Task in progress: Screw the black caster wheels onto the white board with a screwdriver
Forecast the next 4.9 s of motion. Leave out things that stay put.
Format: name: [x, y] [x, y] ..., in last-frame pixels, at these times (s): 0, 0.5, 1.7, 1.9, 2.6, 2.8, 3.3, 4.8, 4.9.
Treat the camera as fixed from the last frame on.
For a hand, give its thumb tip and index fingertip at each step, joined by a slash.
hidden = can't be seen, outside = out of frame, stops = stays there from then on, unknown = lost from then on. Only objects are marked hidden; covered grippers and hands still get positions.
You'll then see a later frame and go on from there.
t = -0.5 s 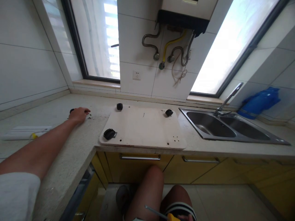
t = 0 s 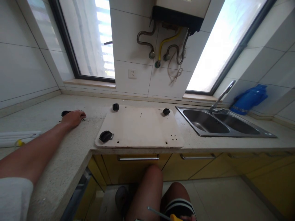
yellow and black screwdriver: hidden [179, 195] [204, 199] [205, 198] [203, 189] [205, 177] [202, 111] [171, 99] [171, 99]
small dark screw: hidden hidden [219, 168] [222, 168] [187, 145] [190, 141] [181, 121] hidden hidden
left hand: [92, 114]/[85, 118] [127, 105]/[124, 104] [225, 168]/[217, 165] [227, 167]/[220, 165] [215, 143]/[210, 131] [182, 110]/[178, 106] [167, 109]/[168, 108] [165, 111]/[168, 110] [165, 112]/[168, 110]

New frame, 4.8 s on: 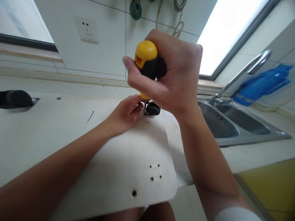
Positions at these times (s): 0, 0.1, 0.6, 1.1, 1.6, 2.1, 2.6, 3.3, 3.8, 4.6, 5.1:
yellow and black screwdriver: [146, 77] [145, 76] [145, 78] [145, 77] [145, 77] [146, 77] [140, 87] [147, 81] [145, 82] [148, 81] [147, 79]
left hand: [143, 107]/[150, 104] [142, 109]/[149, 105] [148, 115]/[154, 105] stops
right hand: [123, 62]/[139, 66] [121, 62]/[137, 65] [120, 63]/[138, 68] [118, 63]/[141, 71] [124, 62]/[145, 72] [128, 63]/[144, 74] [133, 67]/[131, 69] [149, 53]/[129, 24] [141, 52]/[139, 34] [150, 52]/[143, 34] [144, 55]/[144, 35]

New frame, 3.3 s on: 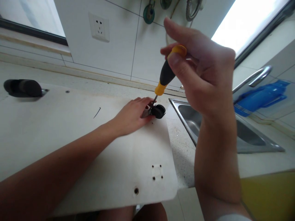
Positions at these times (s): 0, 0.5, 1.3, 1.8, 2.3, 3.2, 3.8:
yellow and black screwdriver: [162, 85] [158, 85] [160, 84] [160, 82] [158, 84] [152, 82] [160, 84]
black caster wheel: [158, 112] [157, 112] [158, 112] [155, 111] [150, 110] [145, 110] [146, 110]
left hand: [154, 115]/[156, 105] [154, 115]/[155, 105] [154, 115]/[154, 105] [153, 115]/[154, 105] [154, 113]/[149, 101] stops
right hand: [168, 59]/[155, 32] [160, 57]/[159, 41] [167, 58]/[163, 41] [160, 60]/[163, 42] [162, 61]/[162, 39] [159, 64]/[160, 42] [170, 68]/[167, 38]

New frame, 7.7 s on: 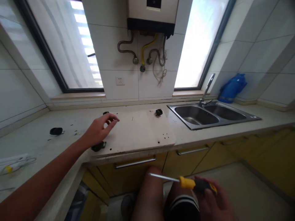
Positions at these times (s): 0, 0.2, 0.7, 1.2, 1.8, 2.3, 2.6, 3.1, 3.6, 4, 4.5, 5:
yellow and black screwdriver: [187, 183] [207, 174] [229, 186] [236, 193] [226, 186] [199, 135] [187, 110] [163, 96] [159, 100] [157, 101] stops
small dark screw: hidden hidden [173, 152] [177, 154] [178, 151] [171, 122] [166, 110] hidden hidden hidden hidden hidden
left hand: [117, 121]/[117, 120] [149, 137]/[149, 137] [171, 150]/[171, 153] [175, 154]/[174, 156] [171, 148]/[174, 151] [170, 118]/[171, 119] [155, 107]/[156, 105] [157, 115]/[158, 110] [157, 115]/[156, 112] stops
right hand: [199, 186]/[200, 182] [230, 187]/[243, 182] [256, 205]/[280, 206] [270, 217]/outside [241, 205]/[272, 213] [209, 141]/[221, 140] [198, 108]/[206, 105] [165, 84]/[164, 79] [153, 89]/[152, 86] [153, 95]/[151, 93] stops

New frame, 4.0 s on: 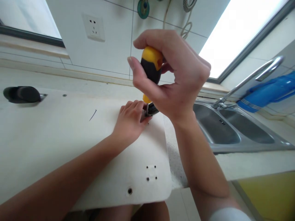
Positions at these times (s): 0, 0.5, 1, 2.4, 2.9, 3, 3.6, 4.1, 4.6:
yellow and black screwdriver: [148, 90] [148, 92] [149, 93] [147, 90] [149, 95] [152, 92] [154, 94] [153, 93] [153, 91]
right hand: [136, 56]/[134, 49] [139, 56]/[135, 53] [135, 58]/[134, 55] [148, 54]/[140, 43] [144, 72]/[136, 53] [147, 62]/[146, 54] [150, 76]/[133, 59] [140, 63]/[152, 70] [144, 63]/[149, 63]

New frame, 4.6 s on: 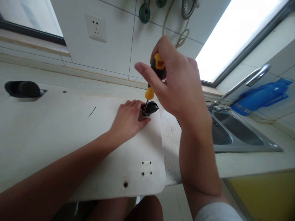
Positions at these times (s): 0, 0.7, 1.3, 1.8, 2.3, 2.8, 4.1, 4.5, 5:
yellow and black screwdriver: [151, 90] [156, 93] [158, 95] [154, 94] [185, 66] [178, 108] [182, 111] [181, 112] [173, 104]
left hand: [147, 117]/[145, 108] [147, 117]/[145, 108] [146, 117]/[144, 108] [146, 117]/[142, 110] [147, 116]/[144, 107] [150, 112]/[148, 105] [142, 111]/[145, 98] stops
right hand: [144, 64]/[148, 64] [147, 65]/[156, 66] [148, 80]/[143, 73] [144, 89]/[148, 81] [229, 1]/[227, 18] [193, 105]/[186, 106] [201, 98]/[193, 106] [201, 98]/[193, 107] [181, 82]/[180, 96]

